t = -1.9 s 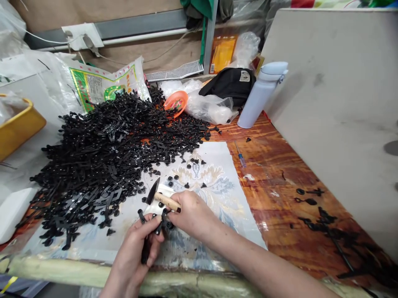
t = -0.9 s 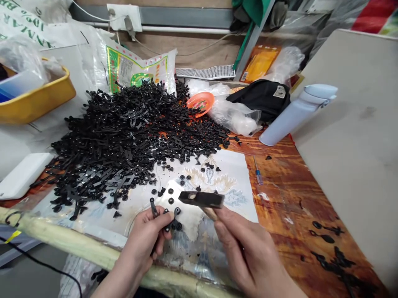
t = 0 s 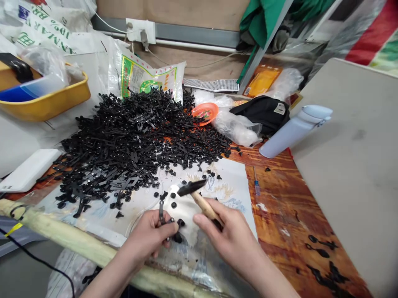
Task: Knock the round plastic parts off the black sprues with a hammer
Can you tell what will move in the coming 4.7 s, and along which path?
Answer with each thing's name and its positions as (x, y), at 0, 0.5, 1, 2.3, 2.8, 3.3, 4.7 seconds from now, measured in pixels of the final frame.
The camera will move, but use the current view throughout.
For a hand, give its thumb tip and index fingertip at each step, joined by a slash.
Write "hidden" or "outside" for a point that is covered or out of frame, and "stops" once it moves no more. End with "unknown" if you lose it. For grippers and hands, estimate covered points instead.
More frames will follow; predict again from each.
wooden-handled hammer: (208, 210) (197, 210) (180, 209) (205, 226) (196, 227) (199, 223) (210, 213)
black plastic linkage piece: (167, 225) (175, 253) (157, 242) (164, 242) (164, 241) (158, 228) (170, 234)
left hand: (180, 220)/(169, 228) (179, 269)/(174, 237) (161, 223)/(160, 231) (172, 222)/(163, 236) (175, 222)/(171, 234) (170, 216)/(158, 230) (175, 226)/(164, 244)
right hand: (198, 218)/(191, 210) (179, 214)/(186, 216) (180, 214)/(179, 218) (209, 231)/(197, 204) (210, 234)/(195, 209) (205, 235)/(191, 214) (201, 217)/(200, 221)

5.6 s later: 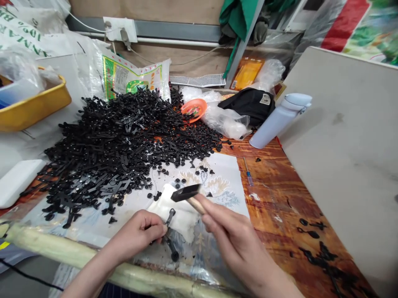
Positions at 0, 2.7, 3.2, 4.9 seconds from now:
wooden-handled hammer: (201, 209) (234, 184) stops
handful of round black plastic parts: hidden hidden (166, 166) (160, 180)
right hand: (206, 222)/(191, 199) (121, 152)/(123, 147) (165, 146)/(159, 141) (164, 173)/(161, 172)

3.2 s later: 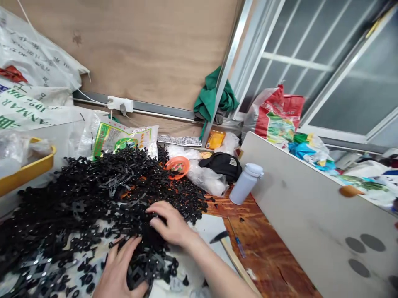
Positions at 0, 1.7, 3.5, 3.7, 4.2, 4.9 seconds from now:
handful of round black plastic parts: (155, 244) (148, 267) (159, 281) stops
left hand: (133, 276)/(136, 241) (123, 215)/(122, 217) outside outside outside outside/(119, 288)
right hand: (155, 218)/(150, 211) (152, 256)/(148, 254) outside outside outside (171, 235)/(175, 232)

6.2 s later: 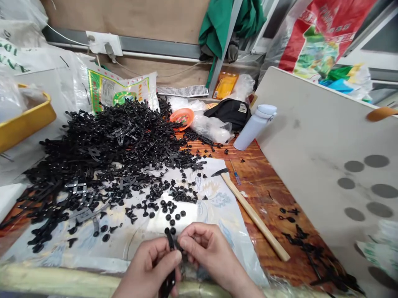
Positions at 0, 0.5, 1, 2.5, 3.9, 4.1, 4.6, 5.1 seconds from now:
wooden-handled hammer: (239, 197) (232, 191) (219, 219) (201, 235) (210, 226) (215, 225) (208, 231) (206, 231)
black plastic linkage piece: (170, 263) (164, 266) (160, 262) (163, 267) (158, 263) stops
left hand: (184, 246)/(178, 264) (174, 236)/(173, 244) (169, 232)/(164, 241) (173, 236)/(169, 259) (168, 233)/(166, 257) (167, 233)/(165, 255) (170, 234)/(165, 258) (172, 234)/(166, 250)
right hand: (177, 238)/(180, 245) (231, 189)/(232, 188) (219, 225)/(215, 226) (209, 248)/(196, 224) (215, 234)/(202, 219) (219, 234)/(206, 216) (215, 239)/(200, 222) (216, 237)/(202, 221)

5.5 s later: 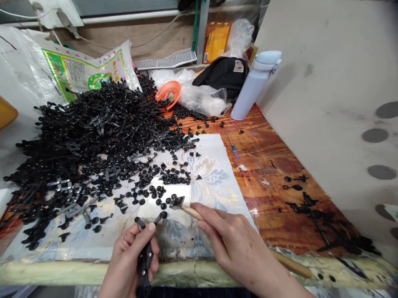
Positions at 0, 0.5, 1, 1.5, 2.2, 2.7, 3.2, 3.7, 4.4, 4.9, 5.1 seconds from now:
wooden-handled hammer: (195, 214) (183, 224) (182, 219) (206, 194) (210, 194) (209, 192) (209, 192) (177, 208) (178, 207) (194, 186) (179, 201)
black plastic linkage piece: (146, 252) (145, 255) (142, 254) (139, 253) (153, 228) (160, 226) (159, 225) (161, 223) (154, 227) (154, 228) (158, 250)
left hand: (159, 222)/(155, 244) (156, 222)/(153, 244) (155, 220)/(151, 245) (154, 221)/(147, 243) (158, 221)/(147, 238) (164, 216)/(152, 235) (165, 216)/(151, 234) (165, 218)/(150, 233) (162, 220)/(148, 231) (159, 223)/(146, 235) (161, 242)/(148, 255)
right hand: (203, 222)/(189, 207) (194, 232)/(178, 213) (194, 225)/(178, 206) (204, 203)/(193, 188) (214, 198)/(205, 189) (214, 198)/(207, 191) (215, 197)/(208, 192) (194, 217)/(175, 199) (190, 215)/(173, 198) (188, 194)/(182, 193) (168, 216)/(171, 213)

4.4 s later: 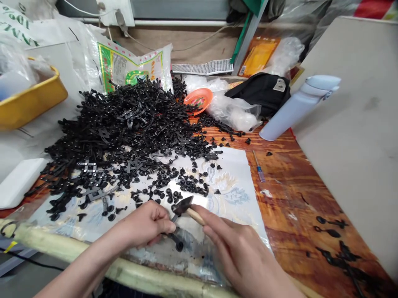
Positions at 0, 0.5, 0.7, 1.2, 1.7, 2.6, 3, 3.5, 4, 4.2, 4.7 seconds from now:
wooden-handled hammer: (199, 219) (220, 200) (201, 212) (224, 230) (221, 239) (230, 221) (233, 224) (229, 223) (204, 221) (219, 212) (203, 220)
black plastic linkage piece: (169, 231) (168, 232) (174, 259) (173, 240) (183, 241) (181, 226) (182, 227) (181, 228) stops
left hand: (177, 226)/(163, 234) (174, 228)/(161, 237) (177, 251)/(163, 260) (172, 248)/(169, 227) (184, 230)/(181, 241) (182, 211)/(175, 229) (183, 214)/(177, 230) (182, 213)/(172, 230) stops
right hand: (212, 231)/(194, 207) (214, 208)/(204, 204) (188, 225)/(190, 222) (198, 246)/(202, 239) (203, 260)/(205, 244) (232, 227)/(233, 250) (236, 229)/(238, 252) (231, 233)/(219, 226) (217, 231)/(203, 207) (219, 229)/(204, 203) (211, 227)/(200, 208)

